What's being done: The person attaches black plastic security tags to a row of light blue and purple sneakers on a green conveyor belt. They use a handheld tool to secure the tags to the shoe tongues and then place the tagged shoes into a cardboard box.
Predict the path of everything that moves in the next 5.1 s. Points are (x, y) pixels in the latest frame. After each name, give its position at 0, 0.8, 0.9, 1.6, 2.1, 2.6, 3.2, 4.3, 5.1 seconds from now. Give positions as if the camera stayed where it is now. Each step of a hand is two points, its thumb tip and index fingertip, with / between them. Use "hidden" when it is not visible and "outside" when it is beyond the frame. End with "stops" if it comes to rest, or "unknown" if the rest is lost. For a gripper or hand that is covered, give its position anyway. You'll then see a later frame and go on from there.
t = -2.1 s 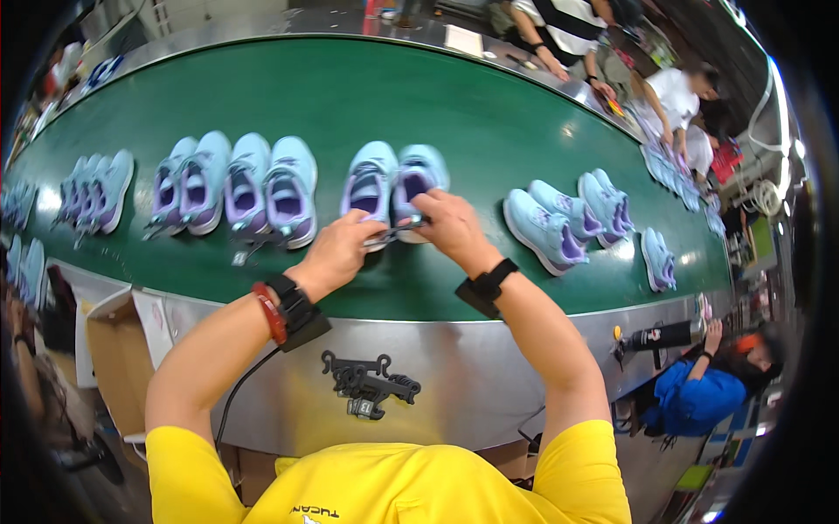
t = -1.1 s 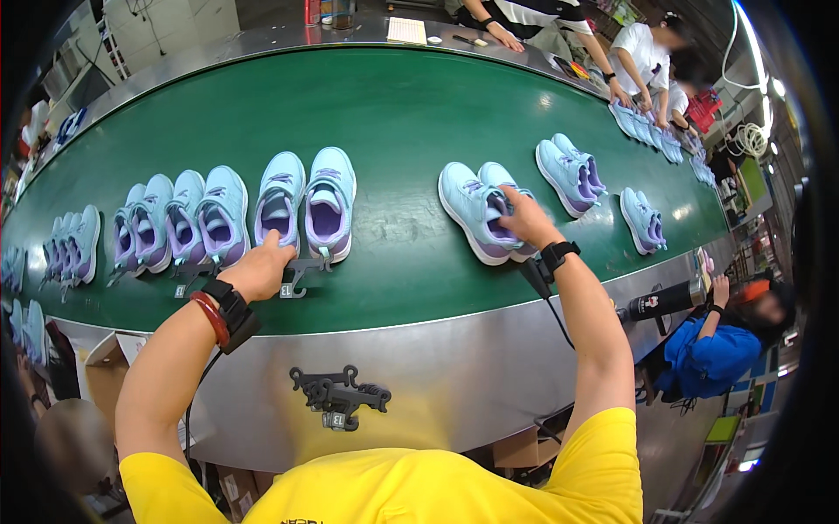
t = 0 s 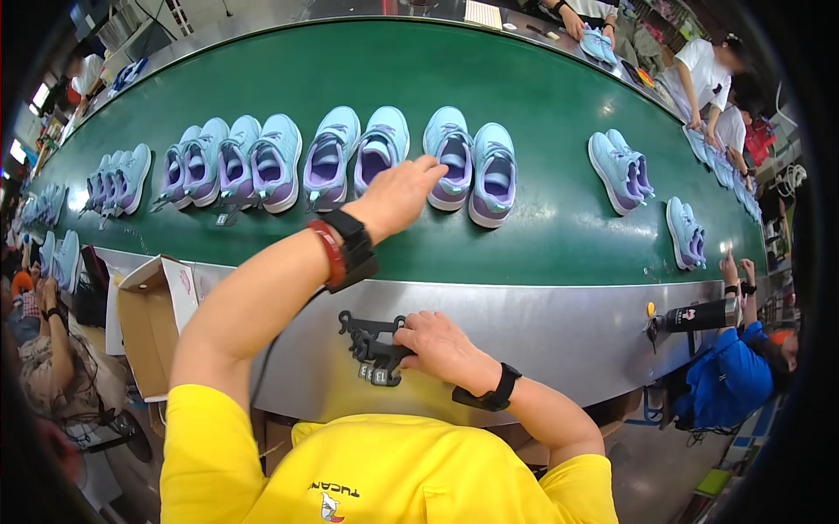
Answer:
light blue and purple sneaker: (447, 157) (444, 144) (443, 145) (432, 159) (431, 156) (427, 156) (412, 152) (404, 151) (408, 159)
light blue and purple sneaker: (493, 173) (493, 173) (493, 173) (493, 173) (482, 163) (504, 159) (458, 164) (446, 165) (446, 165)
light blue and purple sneaker: (611, 172) (611, 172) (611, 172) (611, 172) (611, 172) (611, 172) (611, 172) (586, 173) (526, 194)
light blue and purple sneaker: (631, 166) (631, 166) (631, 166) (631, 166) (631, 166) (631, 166) (631, 166) (617, 175) (547, 184)
black plastic hanger tag: (391, 355) (459, 242) (463, 241) (458, 232) (459, 203) (458, 205) (438, 225) (425, 218) (426, 218)
left hand: (417, 189)/(440, 174) (437, 211)/(439, 210) (436, 212)/(439, 210) (451, 218)/(461, 209) (432, 210)/(450, 201) (426, 208)/(436, 203) (396, 224)/(412, 217) (381, 222)/(401, 215) (449, 210)/(469, 195)
right hand: (407, 364)/(402, 341) (457, 261)/(459, 244) (459, 260)/(462, 243) (478, 236)/(469, 227) (482, 212)/(490, 197) (486, 217)/(494, 204) (474, 209)/(469, 181) (568, 211)/(583, 196) (493, 362)/(489, 337)

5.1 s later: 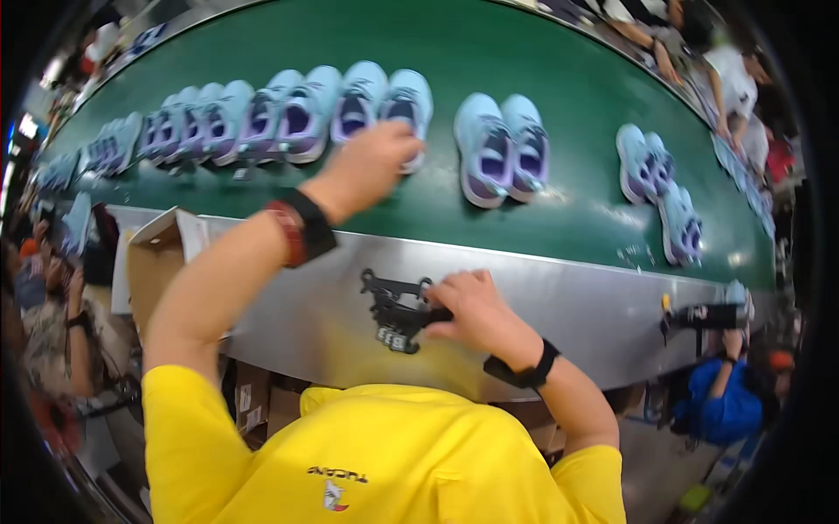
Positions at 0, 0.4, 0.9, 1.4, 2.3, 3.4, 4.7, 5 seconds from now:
light blue and purple sneaker: (482, 148) (481, 145) (479, 142) (471, 141) (451, 138) (430, 120) (407, 120) (409, 121)
light blue and purple sneaker: (524, 144) (524, 144) (524, 144) (524, 144) (524, 144) (477, 138) (458, 137) (458, 137)
light blue and purple sneaker: (634, 162) (634, 162) (634, 162) (634, 162) (634, 162) (634, 162) (555, 160) (545, 166)
light blue and purple sneaker: (658, 164) (658, 164) (658, 164) (658, 164) (658, 164) (658, 164) (596, 158) (585, 163)
black plastic hanger tag: (422, 317) (421, 324) (503, 242) (492, 244) (506, 198) (449, 182) (433, 193) (436, 194)
left hand: (395, 160)/(418, 146) (476, 192)/(482, 182) (475, 210)/(476, 202) (470, 215)/(472, 206) (473, 206)/(476, 195) (433, 184)/(446, 172) (404, 181)/(424, 173) (415, 181)/(426, 176)
right hand: (434, 329)/(432, 299) (438, 329)/(441, 317) (511, 253)/(514, 228) (500, 255)/(500, 230) (525, 196)/(522, 174) (495, 179)/(490, 159) (552, 231)/(561, 219) (552, 238)/(559, 228)

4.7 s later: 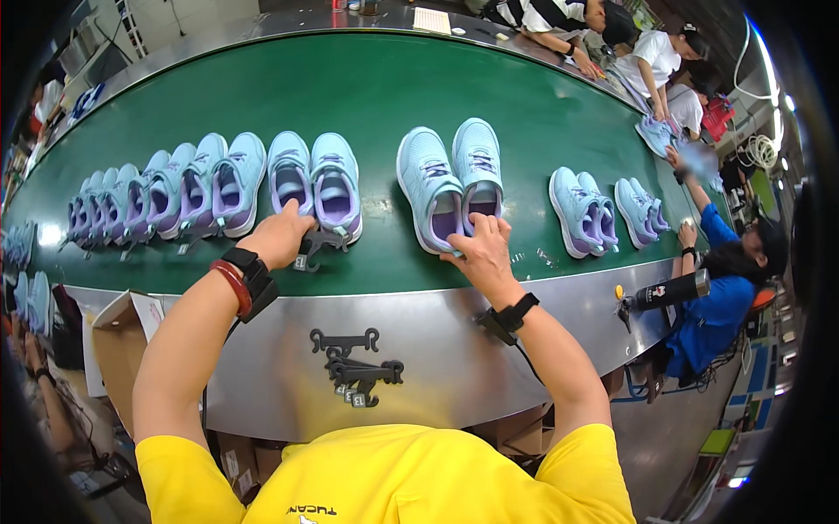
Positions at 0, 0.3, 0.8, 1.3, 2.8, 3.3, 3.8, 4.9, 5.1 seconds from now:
light blue and purple sneaker: (430, 187) (418, 197) (395, 204) (399, 197) (384, 196) (385, 196) (385, 200) (374, 198) (378, 189)
light blue and purple sneaker: (478, 173) (467, 181) (440, 207) (440, 207) (440, 207) (440, 207) (440, 207) (454, 183) (454, 175)
black plastic hanger tag: (345, 342) (345, 342) (345, 342) (363, 333) (414, 286) (402, 290) (426, 256) (410, 244) (414, 236)
left hand: (287, 241)/(307, 228) (297, 238)/(309, 231) (280, 233)/(304, 208) (401, 241)/(409, 222) (386, 253)/(389, 243) (388, 254)/(391, 243) (399, 259)/(410, 243) (384, 252)/(391, 245) (383, 244)/(397, 233)
right hand: (447, 258)/(454, 244) (447, 265)/(451, 254) (400, 307)/(393, 280) (376, 330)/(367, 292) (429, 294)/(421, 269) (422, 298)/(411, 273) (457, 236)/(443, 237) (442, 249)/(450, 233) (438, 235)/(442, 218)

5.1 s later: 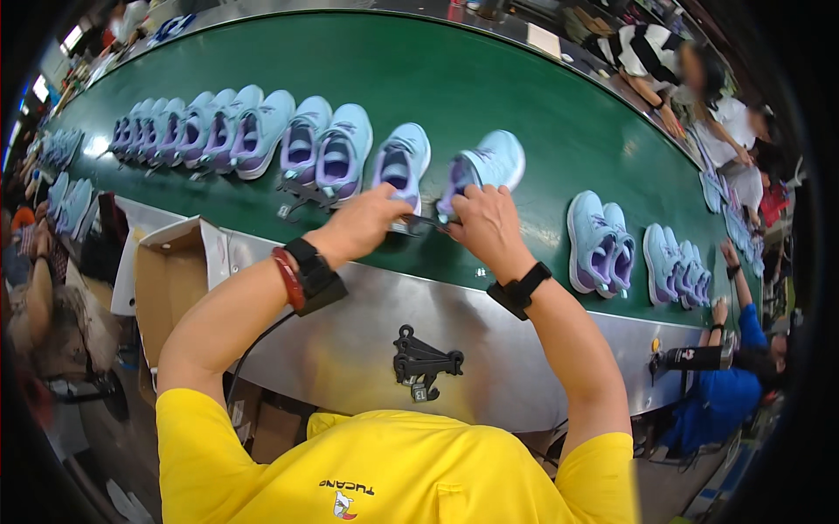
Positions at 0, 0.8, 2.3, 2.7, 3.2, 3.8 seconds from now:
light blue and purple sneaker: (400, 168) (390, 159) (368, 162) stops
light blue and purple sneaker: (482, 173) (429, 177) stops
light blue and purple sneaker: (587, 241) (595, 240) (524, 192) (526, 190) (523, 194) (503, 196)
light blue and purple sneaker: (616, 248) (626, 245) (560, 212) (560, 212) (560, 212) (551, 207)
black plastic hanger tag: (422, 221) (382, 228) stops
black plastic hanger tag: hidden hidden (478, 364) (512, 280) (515, 267) (515, 237)
left hand: (389, 221)/(407, 214) (358, 221)/(388, 212) (482, 250)/(492, 241) (487, 248)/(495, 240) (504, 251)/(523, 241) (486, 243)/(500, 234)
right hand: (449, 228)/(457, 212) (572, 280)/(586, 268) (486, 361)/(494, 355) (523, 290)/(521, 271) (523, 272)/(515, 257) (533, 243)/(545, 232)

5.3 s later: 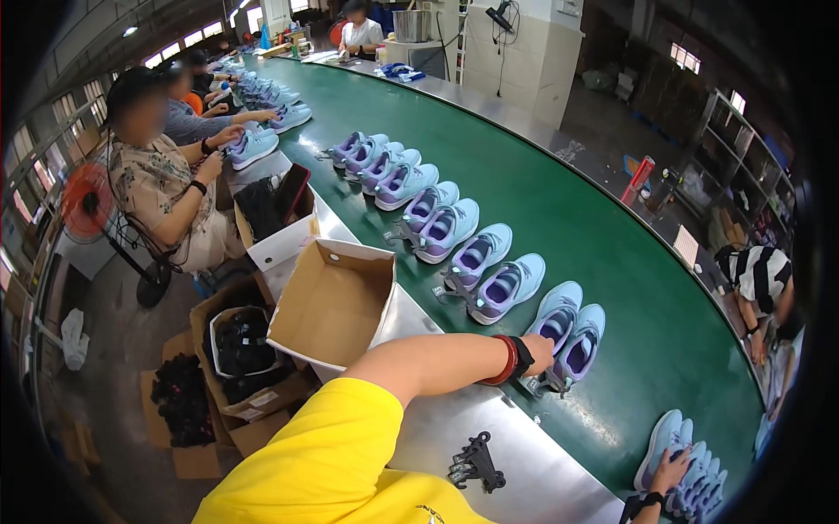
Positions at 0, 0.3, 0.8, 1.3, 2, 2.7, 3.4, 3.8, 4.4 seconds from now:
light blue and purple sneaker: (658, 449) (653, 444) (659, 450) (632, 416) (609, 391) (610, 385) (603, 375) (596, 375) (596, 371)
light blue and purple sneaker: (678, 452) (673, 445) (680, 453) (651, 431) (627, 407) (627, 407) (627, 407) (627, 407) (634, 402)
black plastic hanger tag: (541, 381) (534, 378) (546, 380) (543, 377) (530, 372) (495, 332) stops
black plastic hanger tag: hidden hidden hidden hidden (506, 475) (548, 462) (554, 452) (576, 444) (589, 422)
left hand: (537, 367)/(541, 364) (528, 364)/(534, 360) (537, 364)/(541, 361) (533, 361)/(541, 357) (521, 356)/(541, 350) (584, 416)/(591, 412) (575, 425)/(581, 422) (576, 428)/(587, 423) (571, 416)/(579, 414)
right hand: (669, 453)/(692, 444) (667, 450)/(686, 444) (667, 465)/(685, 450) (641, 432)/(659, 418) (517, 484)/(531, 458) (553, 475)/(558, 469) (565, 463)/(569, 446) (597, 441)/(596, 429) (598, 437)/(612, 433)

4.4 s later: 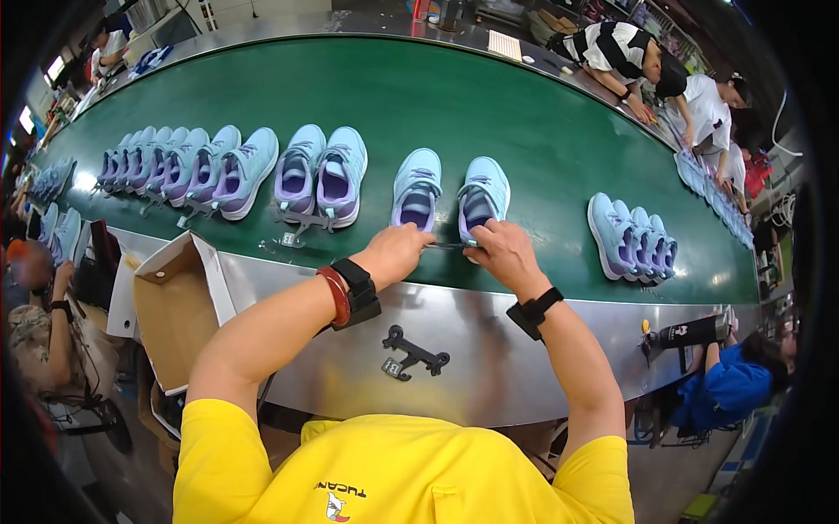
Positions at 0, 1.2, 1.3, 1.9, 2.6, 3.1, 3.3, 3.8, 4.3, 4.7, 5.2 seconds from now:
light blue and purple sneaker: (417, 193) (398, 180) (401, 180) (387, 178) stops
light blue and purple sneaker: (482, 199) (433, 184) stops
light blue and purple sneaker: (607, 236) (607, 236) (607, 236) (593, 234) (545, 223) (501, 219) (501, 219) (497, 212) (493, 210) (505, 213) (503, 216)
light blue and purple sneaker: (625, 240) (625, 240) (625, 240) (616, 233) (576, 220) (530, 223) stops
black plastic hanger tag: (448, 245) (400, 234) (402, 235) (384, 239) (399, 239) stops
black plastic hanger tag: (413, 354) (413, 354) (413, 354) (413, 354) (413, 354) (413, 354) (440, 354) (483, 318) (506, 299) (492, 292) (504, 264)
left hand: (420, 250)/(430, 243) (390, 236)/(395, 233) (389, 235)/(394, 232) (373, 238)/(378, 231) (378, 238)/(387, 229) (409, 239)/(434, 224) (479, 261)/(496, 244) (483, 275)/(488, 270) (488, 270)/(491, 264) (486, 262)/(495, 252) (488, 265)/(508, 255)
right hand: (470, 253)/(481, 242) (529, 227)/(542, 200) (547, 228)/(562, 205) (613, 252)/(625, 245) (564, 237)/(575, 231) (479, 321)/(479, 304) (452, 367)/(455, 343) (489, 332)/(491, 325) (512, 307)/(507, 292) (505, 299)/(497, 298) (538, 266)/(540, 248)

